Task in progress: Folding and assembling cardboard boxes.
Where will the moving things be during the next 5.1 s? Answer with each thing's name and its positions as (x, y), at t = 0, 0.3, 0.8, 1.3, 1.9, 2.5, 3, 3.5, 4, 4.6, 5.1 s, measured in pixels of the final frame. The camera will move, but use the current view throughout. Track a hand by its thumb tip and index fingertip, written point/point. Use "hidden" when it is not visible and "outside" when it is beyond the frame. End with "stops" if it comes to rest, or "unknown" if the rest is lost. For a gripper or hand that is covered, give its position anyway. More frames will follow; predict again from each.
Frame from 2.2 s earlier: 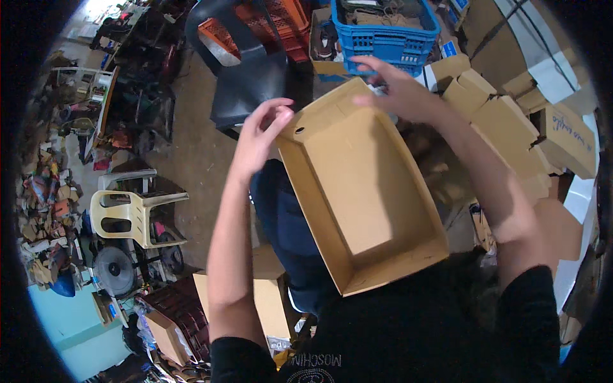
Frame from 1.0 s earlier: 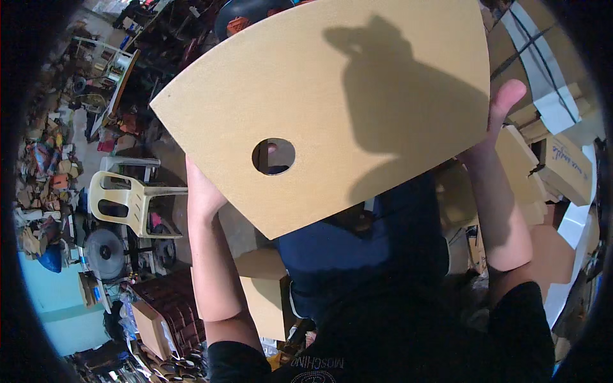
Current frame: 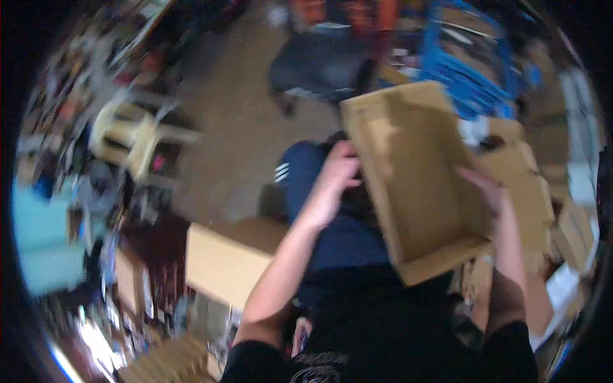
deep brown cardboard shoebox base: (421, 182) (409, 177) (410, 172) (403, 169) (323, 169) (230, 294) (243, 290) stops
shallow brown cardboard shoebox lid: (479, 244) (479, 244) (479, 244) (479, 244) (479, 244) (479, 244) (479, 244) (479, 244) (479, 244) (487, 231) (500, 230)
left hand: (358, 158)/(359, 139) (311, 137)/(339, 128) (308, 132)/(341, 126) (313, 136)/(348, 132) (269, 120)/(245, 84) (186, 208)/(172, 190) (224, 189)/(217, 165) (335, 151)/(341, 125) (279, 163)/(282, 140) (293, 165)/(296, 141) (297, 163)/(302, 140)
right hand: (464, 174)/(459, 162) (400, 182)/(419, 139) (404, 189)/(423, 144) (414, 190)/(430, 146) (418, 143)/(396, 148) (247, 258)/(238, 236) (405, 166)/(391, 156) (490, 219)/(500, 210) (485, 242)/(505, 227) (481, 242)/(486, 241) (512, 230)/(515, 231)

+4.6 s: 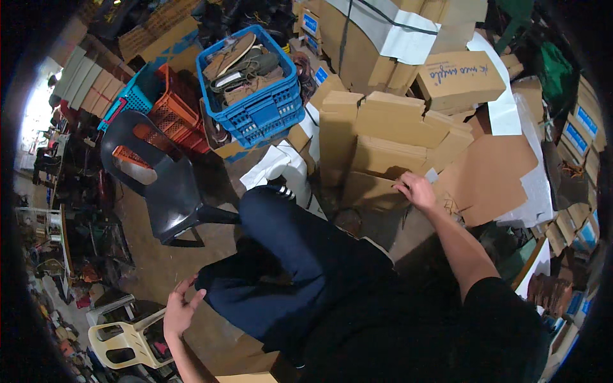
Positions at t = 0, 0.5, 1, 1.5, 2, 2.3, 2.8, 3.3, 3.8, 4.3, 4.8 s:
shallow brown cardboard shoebox lid: (383, 180) (375, 178) (193, 303) (185, 272) (195, 240) (150, 196) (193, 241) (206, 220) (225, 232) (230, 237) (231, 246)
left hand: (205, 292)/(195, 276) (205, 290)/(196, 273) (159, 265)/(198, 248) (176, 280)/(150, 268) (169, 263)/(157, 245) (146, 256)/(138, 249) (175, 266)/(172, 262) (204, 267)/(195, 250) (219, 274)/(215, 255) (240, 284)/(238, 265) (251, 288)/(250, 277)
right hand: (397, 186)/(400, 180) (401, 154)/(404, 150) (360, 214)/(353, 208) (293, 264)/(271, 258) (260, 181)/(253, 174) (238, 160)/(237, 163) (259, 179)/(249, 156) (264, 156)/(250, 134) (245, 161)/(242, 151) (246, 167)/(258, 159) (234, 191)/(243, 176)

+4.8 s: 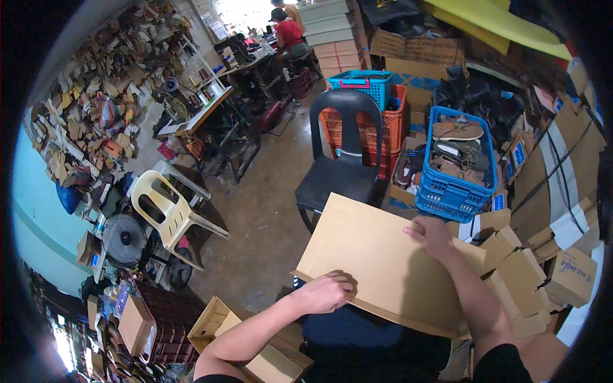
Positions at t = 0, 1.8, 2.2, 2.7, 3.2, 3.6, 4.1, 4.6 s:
shallow brown cardboard shoebox lid: (388, 266) (392, 284) (394, 266) (396, 272) (395, 270) (394, 265) (395, 268) (397, 260)
left hand: (345, 300)/(352, 293) (348, 302)/(348, 297) (346, 278)/(351, 270) (348, 304)/(364, 289) (357, 295)/(354, 284) (344, 262)/(343, 261) (351, 280)/(349, 274) (348, 266)/(350, 265)
right hand: (405, 231)/(415, 226) (406, 256)/(410, 254) (423, 242)/(427, 239) (430, 253)/(428, 251) (433, 262)/(435, 254) (433, 297)/(430, 279) (433, 307)/(432, 292) (438, 296)/(438, 287)

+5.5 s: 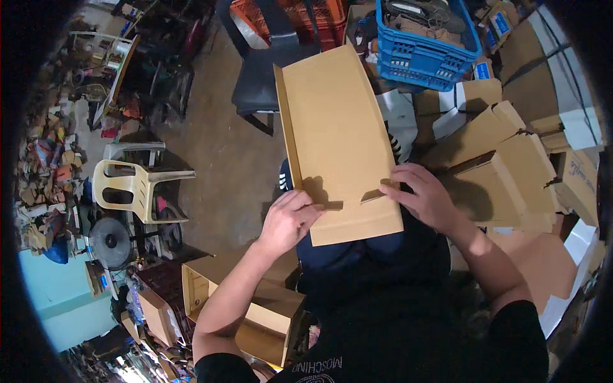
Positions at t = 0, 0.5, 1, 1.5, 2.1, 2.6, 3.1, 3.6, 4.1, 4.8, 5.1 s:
shallow brown cardboard shoebox lid: (337, 144) (347, 140) (355, 140) (347, 118) (346, 113) (347, 118) (343, 112) (348, 115) (350, 116) (356, 111) (368, 113)
left hand: (320, 214)/(318, 211) (331, 218)/(334, 202) (339, 237)/(337, 192) (335, 211)/(334, 200) (345, 182)/(343, 175) (344, 200)/(349, 185) (339, 177)/(339, 162) (341, 156)/(340, 147) (335, 170)/(337, 163) (346, 190)/(347, 177) (339, 193)/(347, 171)
right hand: (400, 198)/(386, 186) (412, 201)/(394, 192) (402, 232)/(396, 189) (393, 202)/(395, 189) (393, 171)/(389, 166) (391, 189)/(387, 176) (381, 169)/(377, 159) (376, 150)/(374, 144) (389, 159)/(386, 151) (395, 187)/(399, 167) (415, 188)/(410, 177)

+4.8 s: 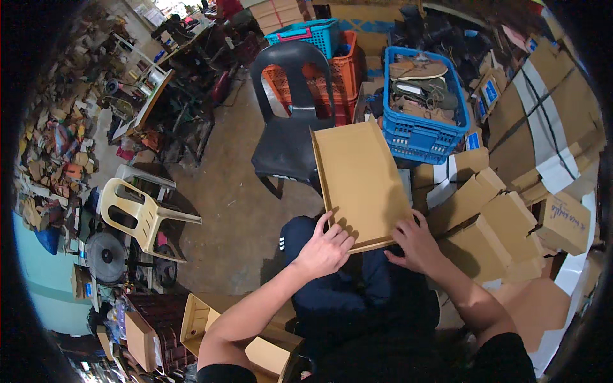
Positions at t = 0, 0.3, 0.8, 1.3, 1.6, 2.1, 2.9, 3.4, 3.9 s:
shallow brown cardboard shoebox lid: (360, 184) (370, 186) (366, 203) (364, 229) (382, 238) (379, 236) (382, 222) (380, 221) (379, 213)
left hand: (346, 251)/(348, 240) (340, 254)/(349, 235) (335, 235)/(337, 221) (358, 242)/(362, 230) (318, 270)/(342, 254) (340, 298)/(344, 290) (346, 280)/(349, 276) (346, 281)/(353, 277) (360, 266)/(356, 261)
right hand: (389, 250)/(393, 233) (407, 251)/(402, 241) (441, 237)/(430, 234) (413, 244)/(403, 237) (429, 222)/(420, 217) (447, 292)/(433, 279) (435, 274)/(429, 273) (429, 282)/(423, 281) (405, 263)/(404, 253)

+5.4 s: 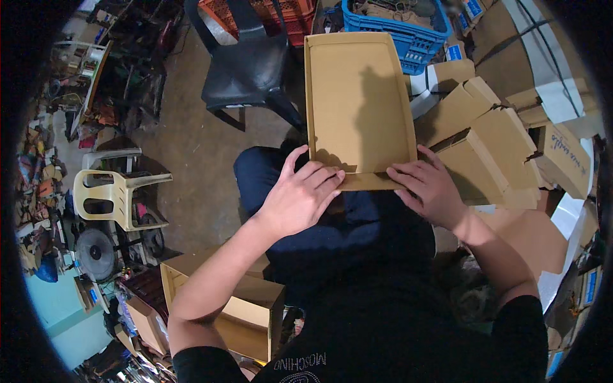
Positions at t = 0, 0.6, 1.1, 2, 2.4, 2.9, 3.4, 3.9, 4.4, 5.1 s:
shallow brown cardboard shoebox lid: (359, 110) (351, 97) (356, 100) (358, 101) (354, 97) (354, 98) (353, 99) (348, 130) (345, 135) (348, 136)
left hand: (334, 193)/(340, 174) (334, 158)/(340, 147) (337, 183)/(351, 165) (342, 155)/(348, 139) (324, 147)/(328, 141) (324, 148)/(327, 141) (325, 155)/(328, 149) (263, 158)/(273, 147) (330, 195)/(342, 178) (356, 207)/(362, 199)
right hand: (396, 196)/(392, 169) (392, 153)/(391, 145) (397, 176)/(393, 163) (385, 165)/(384, 144) (399, 152)/(394, 140) (402, 150)/(397, 138) (401, 154)/(396, 140) (391, 194)/(384, 161) (413, 187)/(402, 153) (398, 222)/(398, 215)

